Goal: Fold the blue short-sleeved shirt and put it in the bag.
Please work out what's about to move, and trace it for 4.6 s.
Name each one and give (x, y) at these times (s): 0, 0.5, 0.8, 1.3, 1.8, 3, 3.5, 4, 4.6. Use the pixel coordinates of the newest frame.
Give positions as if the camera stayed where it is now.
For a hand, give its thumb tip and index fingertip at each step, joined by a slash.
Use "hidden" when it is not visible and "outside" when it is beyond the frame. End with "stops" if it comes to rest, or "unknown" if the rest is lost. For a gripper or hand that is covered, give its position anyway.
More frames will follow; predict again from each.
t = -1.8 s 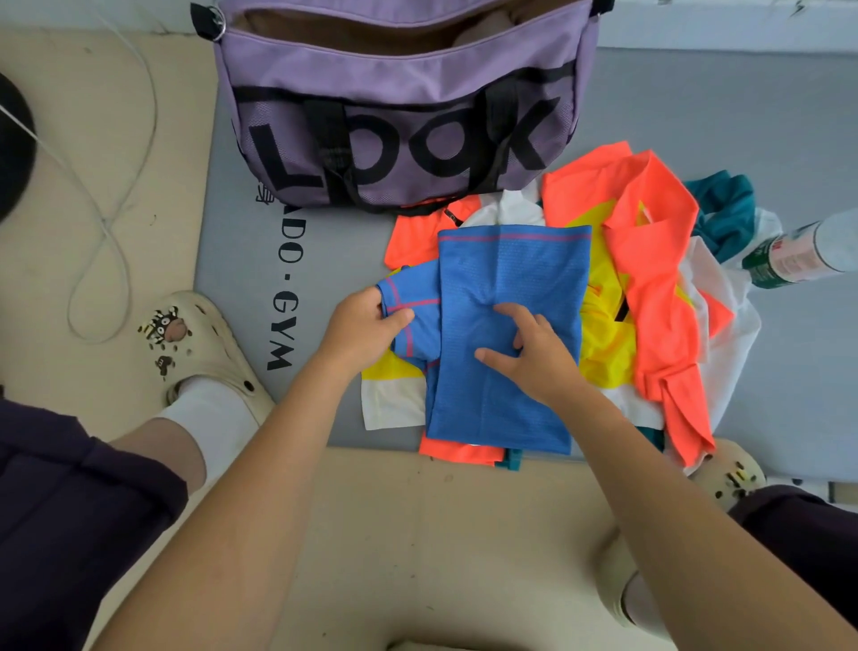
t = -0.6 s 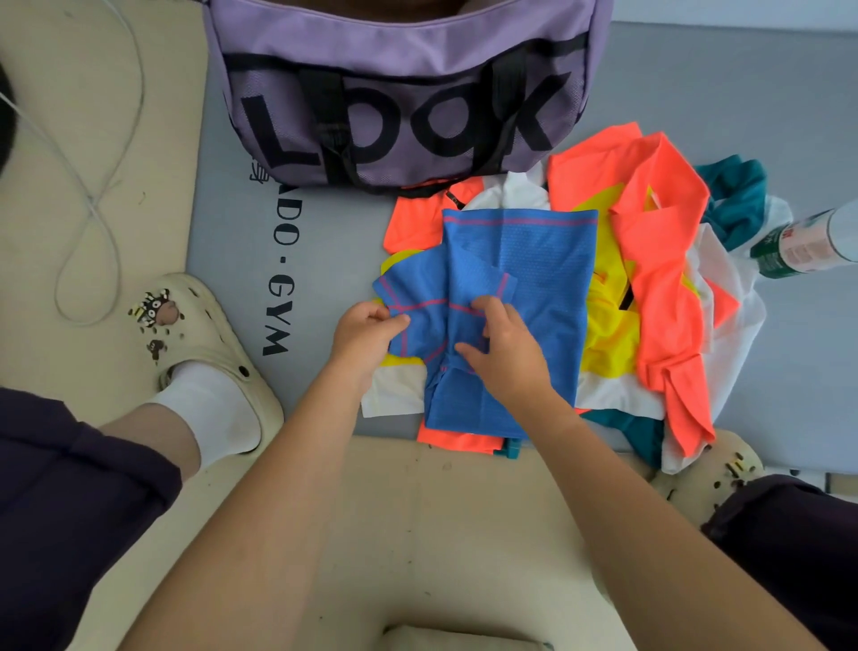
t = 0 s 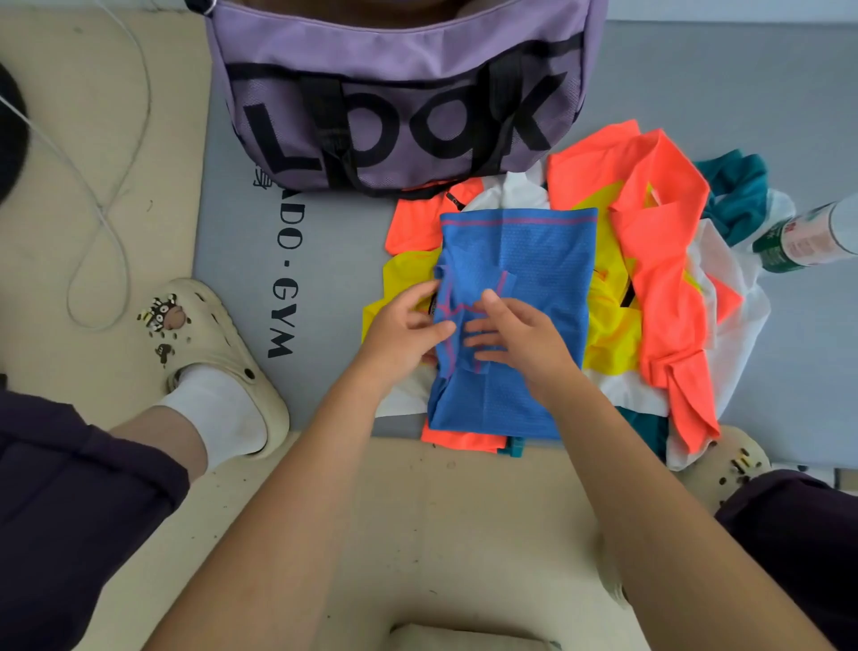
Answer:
blue short-sleeved shirt: (513, 319) (509, 319) (512, 321) (507, 342) (513, 311) (510, 305) (470, 272) outside outside
left hand: (452, 325)/(447, 283) (456, 328)/(439, 324) (456, 349)/(443, 351) (447, 422)/(442, 429) (467, 311)/(467, 301) (475, 298)/(461, 297) (420, 235)/(420, 232) outside outside
right hand: (481, 297)/(471, 314) (490, 314)/(507, 334) (564, 356)/(588, 367) (555, 441)/(584, 455) (582, 306)/(577, 304) (572, 277)/(582, 290) (532, 231)/(510, 246) outside outside

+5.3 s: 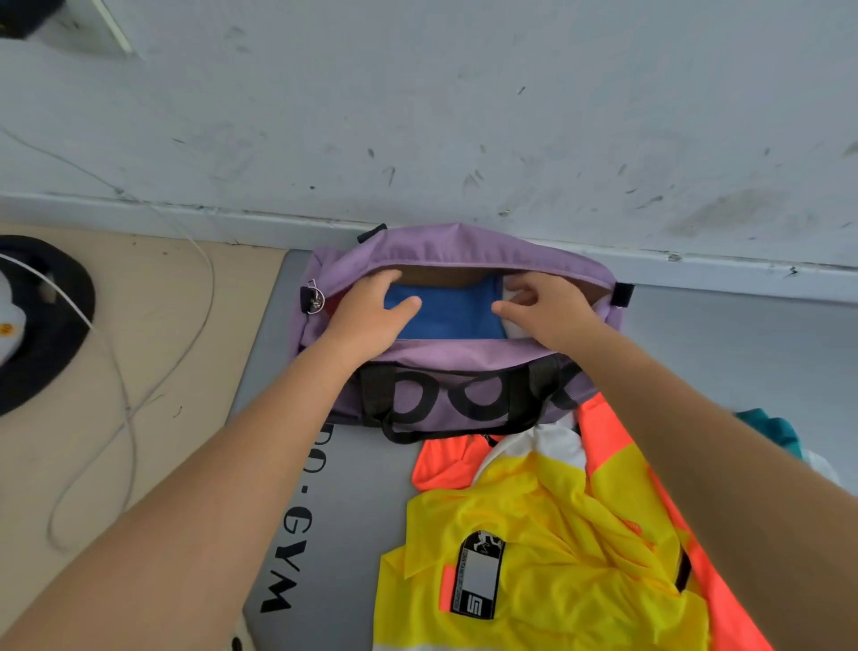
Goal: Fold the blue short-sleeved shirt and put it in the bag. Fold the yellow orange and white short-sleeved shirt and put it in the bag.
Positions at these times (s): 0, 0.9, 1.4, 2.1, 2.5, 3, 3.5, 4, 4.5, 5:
yellow, orange and white short-sleeved shirt: (550, 550) (609, 564) (611, 595) (619, 597) (642, 602) (673, 628) hidden hidden outside outside
left hand: (417, 297)/(407, 271) (601, 531)/(567, 496) (581, 580)/(571, 594) (634, 482)/(618, 474) (633, 440)/(615, 450) (621, 449)/(557, 468) unknown
right hand: (495, 304)/(507, 287) (682, 575)/(681, 576) (734, 585)/(774, 575) (746, 554)/(739, 569) (832, 537)/(825, 567) outside unknown

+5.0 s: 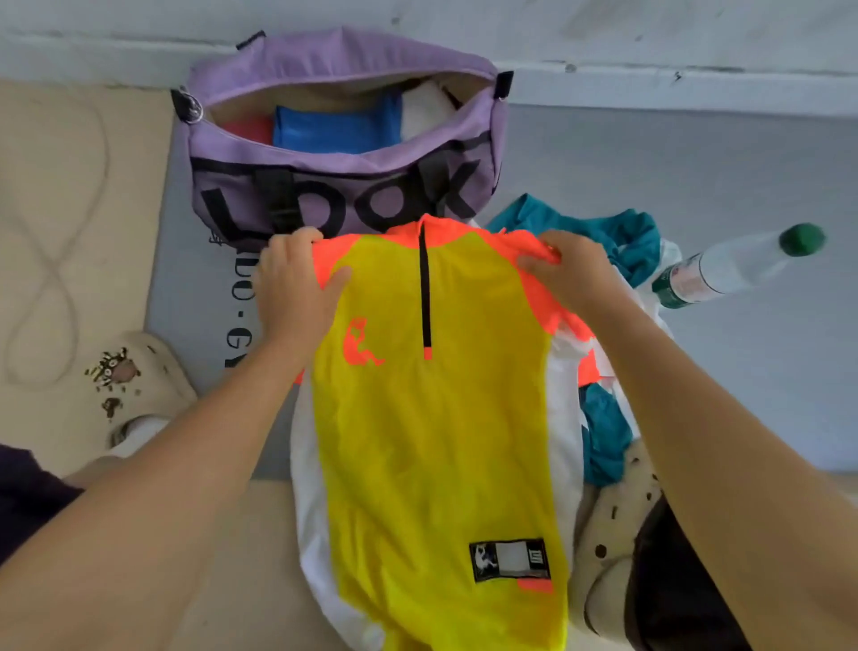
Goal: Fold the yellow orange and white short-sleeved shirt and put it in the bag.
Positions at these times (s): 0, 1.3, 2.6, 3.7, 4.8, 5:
yellow, orange and white short-sleeved shirt: (436, 436) (434, 434) (436, 434) (426, 421) (425, 398) (426, 394)
left hand: (344, 269)/(321, 251) (304, 337)/(300, 374) (298, 354)/(307, 373) (252, 340)/(264, 355) (269, 336)/(273, 329) (268, 328)/(249, 356)
right hand: (524, 255)/(542, 266) (380, 407)/(387, 337) (552, 335)/(569, 354) (565, 339)/(566, 340) (565, 334)/(558, 325) (568, 311)/(574, 313)

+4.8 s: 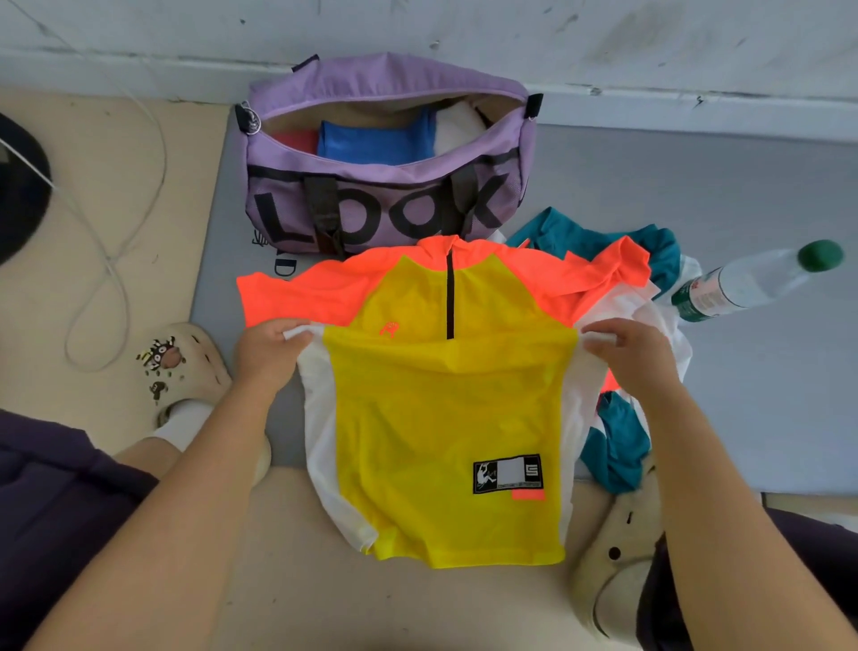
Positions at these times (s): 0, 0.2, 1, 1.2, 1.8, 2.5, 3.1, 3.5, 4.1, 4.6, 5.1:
yellow, orange and white short-sleeved shirt: (449, 396) (451, 392) (449, 413) (451, 411) (448, 411) (457, 463) (521, 197) (473, 341) (464, 404) (462, 397) (465, 395)
left hand: (306, 331)/(309, 325) (306, 323)/(289, 347) (336, 322)/(332, 318) (402, 333)/(398, 316) (384, 350)/(376, 334) (361, 406)/(325, 389) (359, 196)/(316, 237) (408, 389)/(371, 418) (413, 347)/(393, 316) (379, 317)/(343, 286) (418, 331)/(398, 326)
right hand: (586, 341)/(580, 332) (590, 319)/(595, 321) (578, 315)/(583, 311) (499, 337)/(511, 319) (521, 355)/(540, 340) (571, 401)/(604, 390) (689, 235)/(726, 284) (554, 392)/(578, 406) (494, 353)/(514, 319) (495, 325)/(524, 298) (503, 321)/(522, 324)

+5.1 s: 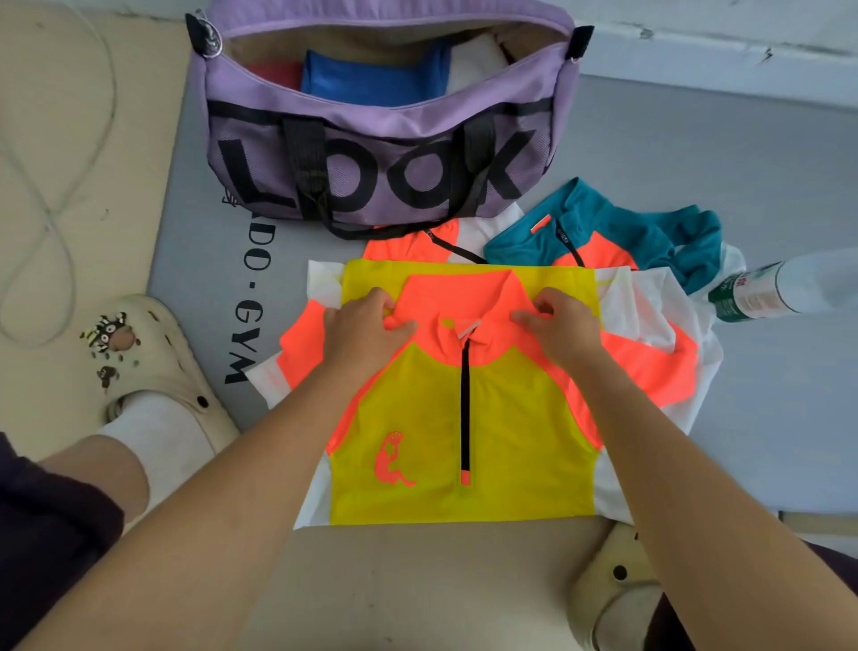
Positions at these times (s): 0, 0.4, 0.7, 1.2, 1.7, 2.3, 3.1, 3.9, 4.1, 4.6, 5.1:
left hand: (415, 319)/(391, 310) (420, 314)/(406, 292) (541, 407)/(537, 348) (547, 399)/(535, 343) (550, 400)/(547, 410) (498, 400)/(501, 399) (491, 394)/(492, 401) (353, 342)/(329, 318) (323, 359)/(294, 348) (284, 370)/(272, 372) (384, 371)/(385, 385)
right hand: (514, 311)/(536, 316) (521, 308)/(545, 309) (589, 367)/(613, 354) (703, 405)/(713, 415) (598, 386)/(604, 417) (602, 350)/(595, 344) (578, 408)/(600, 417) (419, 403)/(434, 345) (417, 396)/(434, 342) (420, 386)/(439, 342) (408, 378)/(393, 409)

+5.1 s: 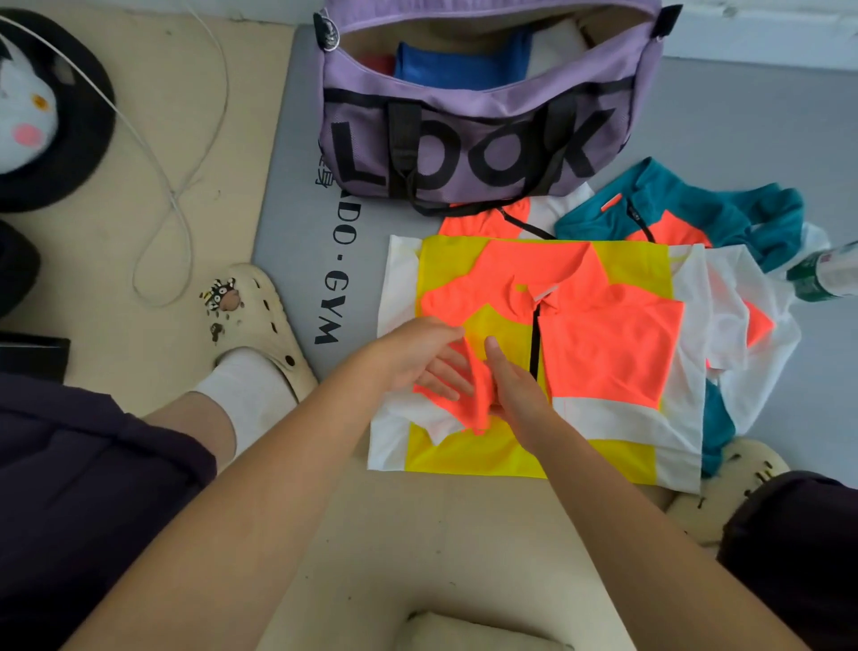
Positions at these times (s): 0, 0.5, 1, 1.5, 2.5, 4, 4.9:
yellow, orange and white short-sleeved shirt: (536, 356) (534, 355) (537, 355) (530, 359) (531, 362) (451, 359) (539, 400)
left hand: (462, 334)/(461, 348) (430, 314)/(427, 309) (415, 332)/(407, 343) (571, 421)/(566, 373) (659, 399)/(654, 399) (408, 372)/(395, 386) (556, 343)/(548, 340)
right hand: (483, 341)/(466, 371) (516, 382)/(516, 380) (516, 353)/(536, 363) (654, 391)/(718, 400) (658, 418)/(642, 417) (508, 355)/(515, 365) (573, 363)/(581, 364)

